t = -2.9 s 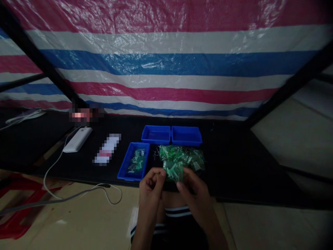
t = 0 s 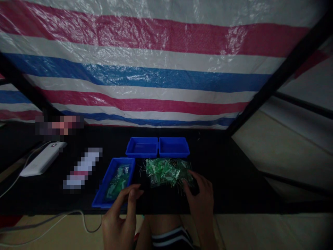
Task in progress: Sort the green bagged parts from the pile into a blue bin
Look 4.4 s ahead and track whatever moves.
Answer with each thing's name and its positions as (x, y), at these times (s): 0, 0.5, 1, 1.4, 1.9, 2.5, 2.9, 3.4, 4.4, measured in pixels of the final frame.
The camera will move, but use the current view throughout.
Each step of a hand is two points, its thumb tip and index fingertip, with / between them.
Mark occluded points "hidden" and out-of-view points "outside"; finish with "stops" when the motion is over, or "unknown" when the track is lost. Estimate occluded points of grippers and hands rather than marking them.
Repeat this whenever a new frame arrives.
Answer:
clear bag of green parts: (184, 172) (185, 180) (160, 190) (162, 193) (163, 190) (160, 188) (143, 183) (118, 185) (117, 184)
clear bag of green parts: hidden hidden hidden hidden hidden hidden hidden (173, 174) (162, 182)
left hand: (136, 191)/(138, 188) (146, 192)/(146, 188) (153, 194)/(153, 203) (153, 195)/(158, 202) (160, 193)/(160, 192) (157, 195)/(156, 187) (139, 194)/(139, 188) (116, 193)/(117, 183) (155, 190)/(158, 190)
right hand: (185, 179)/(188, 172) (189, 180)/(191, 174) (167, 191)/(165, 193) (173, 193)/(168, 192) (170, 191)/(168, 188) (170, 194)/(165, 193) (173, 192)/(168, 187) (177, 180)/(180, 169) (167, 188)/(168, 184)

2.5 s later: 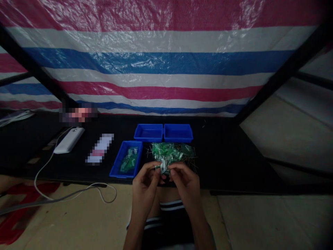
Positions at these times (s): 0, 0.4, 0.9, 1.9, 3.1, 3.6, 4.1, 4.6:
clear bag of green parts: (164, 165) (150, 161) (128, 162) stops
clear bag of green parts: hidden hidden (176, 155) (166, 161) (164, 162) (165, 159) (158, 166) (164, 168)
left hand: (161, 169)/(160, 164) (146, 168)/(145, 164) (127, 166)/(128, 160) (159, 166)/(162, 167) (159, 166)/(155, 158) (158, 165)/(160, 165) (153, 167)/(148, 157) (159, 168)/(159, 171)
right hand: (172, 169)/(168, 168) (175, 168)/(171, 164) (179, 161)/(183, 152) (170, 165)/(171, 163) (169, 167)/(167, 167) (172, 165)/(168, 165) (165, 166)/(166, 155) (171, 167)/(169, 165)

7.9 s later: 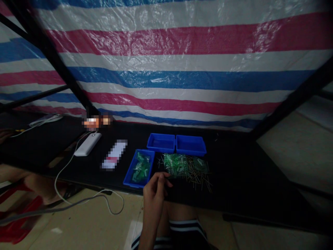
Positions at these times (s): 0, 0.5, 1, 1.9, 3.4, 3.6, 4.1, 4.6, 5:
clear bag of green parts: (177, 165) (177, 165) (177, 165) (175, 168) (183, 181) (182, 176) (176, 170) (143, 171) (146, 167)
left hand: (164, 173)/(170, 176) (164, 174)/(168, 176) (169, 174)/(172, 178) (165, 172)/(172, 184) (173, 176)/(175, 179) (176, 177)/(171, 170) (170, 175)/(167, 175) (138, 172)/(134, 166) (145, 173)/(144, 171)

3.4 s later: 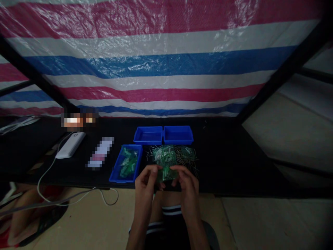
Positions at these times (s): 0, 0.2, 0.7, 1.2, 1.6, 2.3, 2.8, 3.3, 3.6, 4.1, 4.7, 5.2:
clear bag of green parts: (166, 172) (165, 168) (159, 163) (123, 168) (126, 164) stops
clear bag of green parts: hidden hidden hidden hidden (164, 158) (163, 157) (161, 158) (165, 158) (165, 161) (166, 175) (167, 168) (165, 169)
left hand: (157, 168)/(161, 170) (161, 169)/(157, 162) (154, 168)/(152, 168) (121, 169)/(118, 163) (130, 168)/(131, 167) (158, 167)/(154, 157) (156, 166)/(156, 160) (156, 166)/(156, 159) (161, 168)/(161, 171) (157, 169)/(161, 170) (164, 169)/(163, 176) (161, 168)/(163, 166)
right hand: (179, 170)/(171, 170) (172, 169)/(172, 161) (176, 166)/(172, 162) (178, 164)/(173, 161) (181, 163)/(176, 161) (172, 167)/(169, 158) (166, 169)/(162, 161) (173, 165)/(169, 164) (175, 166)/(171, 169) (173, 167)/(171, 169) (171, 168)/(168, 171) (174, 167)/(167, 167)

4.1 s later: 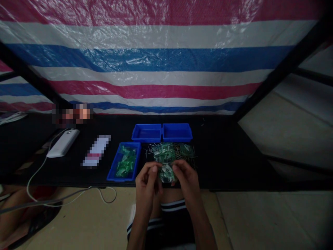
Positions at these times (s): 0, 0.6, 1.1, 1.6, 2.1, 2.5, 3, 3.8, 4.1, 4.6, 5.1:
clear bag of green parts: (166, 172) (167, 165) (165, 166) (163, 162) (126, 163) (126, 162) stops
left hand: (158, 166)/(161, 167) (165, 166)/(163, 173) (161, 165)/(162, 163) (157, 166)/(161, 164) (123, 165)/(122, 158) (122, 166)/(118, 159) (130, 165)/(127, 156) (141, 166)/(145, 162) (164, 165)/(160, 154) (162, 164)/(162, 156) (158, 163)/(161, 159)
right hand: (173, 165)/(171, 166) (171, 165)/(168, 168) (174, 164)/(167, 164) (170, 169)/(165, 171) (171, 166)/(165, 164) (173, 166)/(168, 162) (173, 166)/(169, 162) (175, 162)/(171, 158) (174, 163)/(172, 151) (173, 164)/(171, 153) (172, 162)/(168, 158)

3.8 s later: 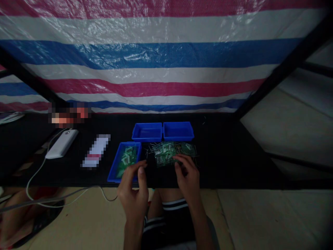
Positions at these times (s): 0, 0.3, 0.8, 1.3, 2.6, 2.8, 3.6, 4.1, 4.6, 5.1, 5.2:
clear bag of green parts: (165, 155) (167, 156) (167, 155) (165, 156) (161, 159) (162, 159) (168, 160) (166, 166) (166, 162) (168, 166) (168, 166)
left hand: (142, 167)/(146, 163) (165, 165)/(162, 154) (164, 165)/(163, 156) (159, 163)/(162, 159) (156, 164)/(158, 158) (157, 164)/(158, 157) (157, 164)/(166, 174) (162, 166)/(160, 164) (163, 165)/(163, 164) (164, 166)/(165, 172) (165, 167)/(166, 173)
right hand: (177, 162)/(173, 158) (175, 163)/(174, 151) (174, 164)/(172, 152) (174, 162)/(169, 158) (168, 165)/(165, 157) (170, 165)/(167, 156) (178, 165)/(176, 164) (172, 168)/(173, 160) (172, 166)/(172, 167) (172, 166)/(174, 162) (172, 166)/(172, 165)

